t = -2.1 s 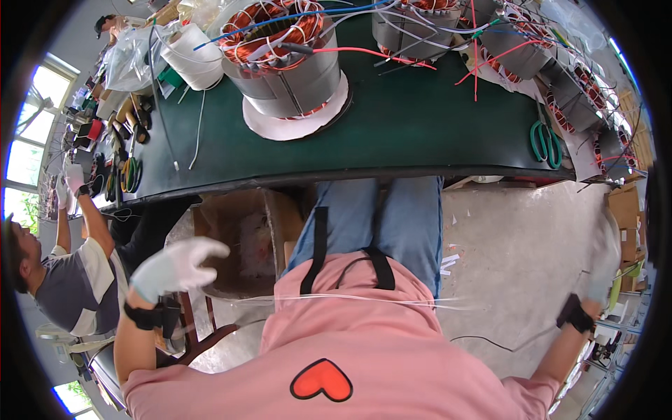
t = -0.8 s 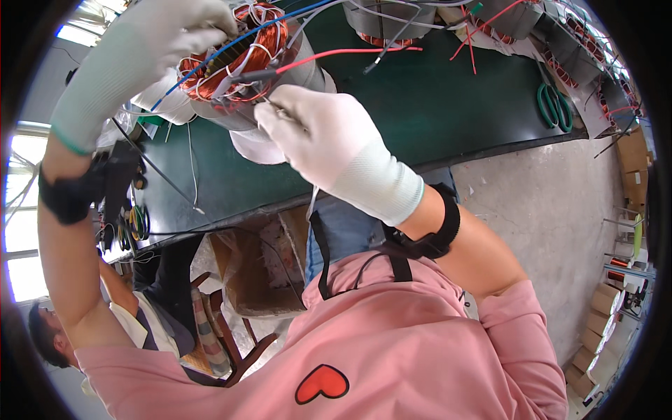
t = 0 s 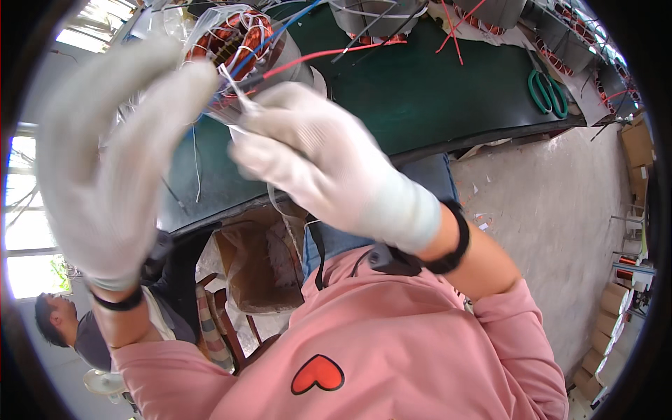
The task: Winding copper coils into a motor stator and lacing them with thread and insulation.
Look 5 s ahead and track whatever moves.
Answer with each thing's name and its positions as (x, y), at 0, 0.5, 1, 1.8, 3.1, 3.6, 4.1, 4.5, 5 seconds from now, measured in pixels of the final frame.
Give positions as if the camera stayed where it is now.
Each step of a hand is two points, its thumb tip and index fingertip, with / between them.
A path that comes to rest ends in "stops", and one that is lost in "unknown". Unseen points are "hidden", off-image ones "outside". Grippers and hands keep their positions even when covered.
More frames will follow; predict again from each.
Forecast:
stator with copper windings: (252, 58) (252, 58) (252, 58) (236, 74) (239, 73) (243, 83) stops
white lacing cord: (239, 97) (400, 115) (370, 169) (334, 147) (290, 92) (275, 144) (286, 137) (302, 113) (294, 116)
metal lacing needle: (226, 123) hidden hidden (475, 244) hidden (303, 224) (336, 172) (340, 178) (345, 186)
left hand: (156, 118)/(176, 65) (280, 154)/(276, 138) (277, 172)/(289, 165) (245, 142)/(262, 136) (251, 171)/(265, 158) (298, 238)/(304, 233) (243, 202)/(272, 196) (328, 187)/(321, 176) (318, 211)/(302, 215)

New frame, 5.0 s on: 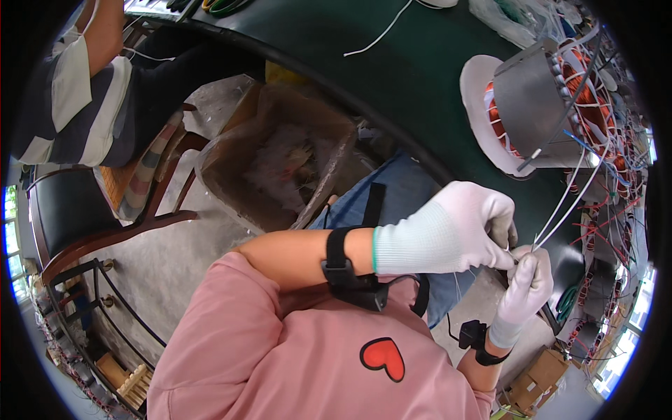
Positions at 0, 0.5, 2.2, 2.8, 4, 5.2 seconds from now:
white lacing cord: (565, 205) (550, 209) (531, 201) (463, 134) (537, 147) (516, 189)
metal lacing needle: (519, 266) (515, 274) hidden (353, 59) (293, 44) hidden
dirty grey cloth scrap: (298, 160) hidden hidden (287, 149) hidden hidden
clear plastic bag of green sleeves: (525, 6) (525, 6) (525, 6) (525, 6) (525, 6) (545, 26)
left hand: (503, 267)/(486, 249) (491, 217)/(513, 200) (468, 276)/(484, 271) (292, 163)/(291, 160) (270, 152)/(277, 149) (551, 6)/outside
right hand: (530, 254)/(513, 263) (518, 247)/(514, 269) (480, 274)/(467, 265) (352, 72)/(349, 71) (308, 61)/(316, 53) (547, 259)/(544, 250)

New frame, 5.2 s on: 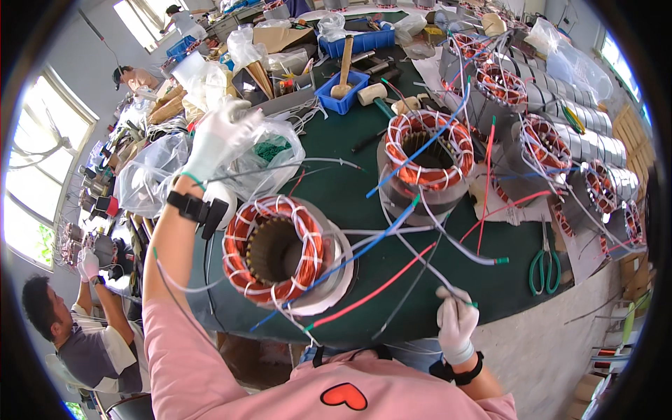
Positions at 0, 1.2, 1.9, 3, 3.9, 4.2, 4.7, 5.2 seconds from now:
white lacing cord: (304, 334) (304, 334) (356, 410) (310, 327) (311, 322) (312, 324) (309, 322) (311, 328)
clear plastic bag of green sleeves: (265, 157) (326, 136) stops
left hand: (257, 121)/(245, 111) (251, 128)/(251, 127) (100, 249)/(101, 231) (361, 395)/(358, 360) (356, 377)/(353, 369) (355, 375)/(353, 368) (354, 385)/(355, 385) (357, 384)/(353, 377)

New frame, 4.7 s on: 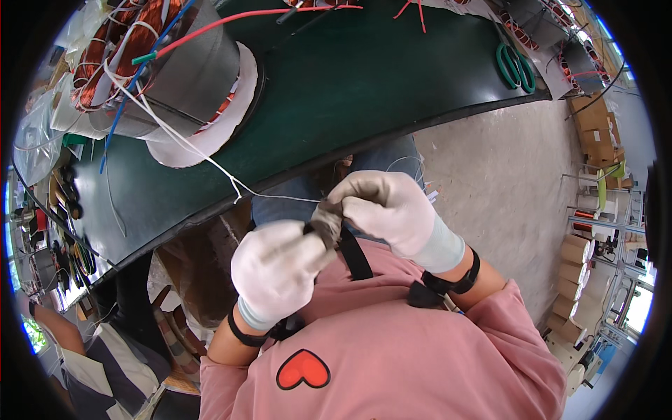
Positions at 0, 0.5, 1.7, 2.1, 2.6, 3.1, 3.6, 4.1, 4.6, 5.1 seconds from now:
white lacing cord: (226, 176) (228, 181) (226, 164) (226, 167) (227, 164) (224, 160) (240, 167) (246, 171) (200, 156) (216, 174)
metal lacing needle: hidden hidden hidden hidden (313, 226) hidden hidden hidden (278, 208) hidden
dirty grey cloth scrap: (327, 223) (344, 232) (335, 198) (324, 212) (350, 210) (323, 235) (325, 232) (327, 229) (330, 224) (255, 59)
left hand: (324, 247)/(323, 243) (328, 243)/(315, 231) (340, 214)/(316, 172) (337, 226)/(330, 185) (297, 207)/(303, 177) (294, 198)/(314, 188) (340, 233)/(338, 214) (339, 262)/(346, 238) (209, 233)/(229, 189) outside
right hand: (338, 208)/(327, 207) (356, 216)/(340, 206) (367, 190)/(351, 175) (365, 256)/(339, 245) (386, 235)/(354, 235) (344, 286)/(321, 280) (351, 318)/(330, 304) (365, 301)/(346, 309) (329, 203)/(285, 187) (224, 128)/(176, 74)

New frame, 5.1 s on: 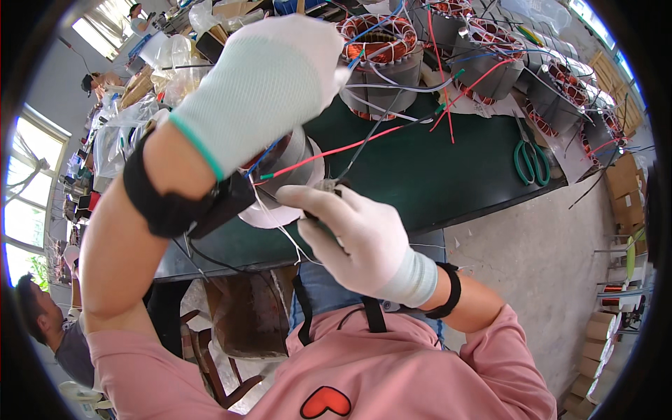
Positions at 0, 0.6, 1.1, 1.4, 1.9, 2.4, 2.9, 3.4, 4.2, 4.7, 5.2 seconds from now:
stator with copper windings: (278, 163) (278, 163) (278, 163) (278, 163) (278, 163) (278, 163) (278, 163) (260, 155) (289, 175) (301, 175) (234, 134)
white lacing cord: (294, 244) (265, 222) (299, 238) stops
dirty grey cloth scrap: (328, 191) (320, 211) (359, 75) hidden hidden hidden (287, 69) (317, 173) (363, 206) (371, 195) (260, 124)
left hand: (342, 69)/(317, 56) (279, 35)/(274, 52) (297, 61)/(286, 82) (257, 68)/(250, 71) (231, 89)/(226, 82) (224, 102)/(227, 90) (247, 295)/(260, 278) (236, 203)/(230, 185) (251, 216)/(260, 155) (268, 187)/(260, 148) (207, 247)/(207, 234)
right hand: (307, 223)/(287, 192) (301, 231)/(295, 217) (297, 158)/(280, 75) (279, 77)/(273, 52) (260, 85)/(250, 75) (252, 96)/(253, 93) (278, 162)/(265, 104) (318, 202)/(281, 189) (343, 224)/(320, 218) (344, 221)/(327, 205) (264, 177)/(250, 151)

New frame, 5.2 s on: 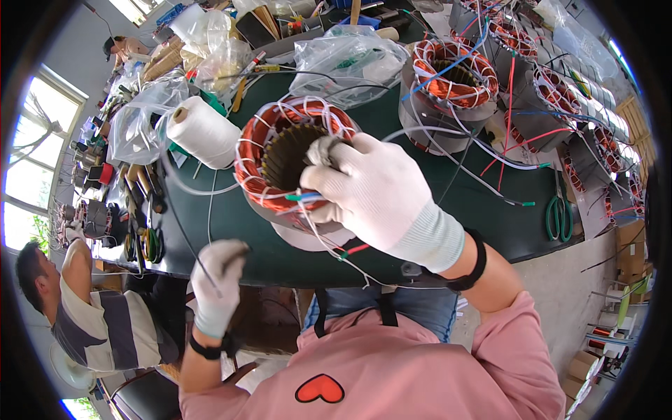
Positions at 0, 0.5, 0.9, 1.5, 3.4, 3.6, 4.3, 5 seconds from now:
dirty grey cloth scrap: (326, 151) (378, 140) (366, 143) (391, 127) (334, 208) (339, 201) hidden hidden
short black insulation sleeve: hidden (287, 212) (274, 179) (305, 171) (349, 137) (349, 137) hidden hidden
left hand: (237, 261)/(240, 249) (269, 222)/(265, 204) (255, 186)/(255, 163) (282, 181)/(281, 164) (278, 248)/(267, 229) (290, 249)/(287, 238) (151, 149)/(149, 139) (136, 136)/(136, 133)
right hand: (322, 212)/(313, 184) (341, 195)/(336, 161) (336, 183)/(321, 163) (348, 176)/(349, 155) (304, 248)/(320, 243) (313, 245)/(329, 238) (341, 234)/(330, 225) (342, 237)/(335, 220)

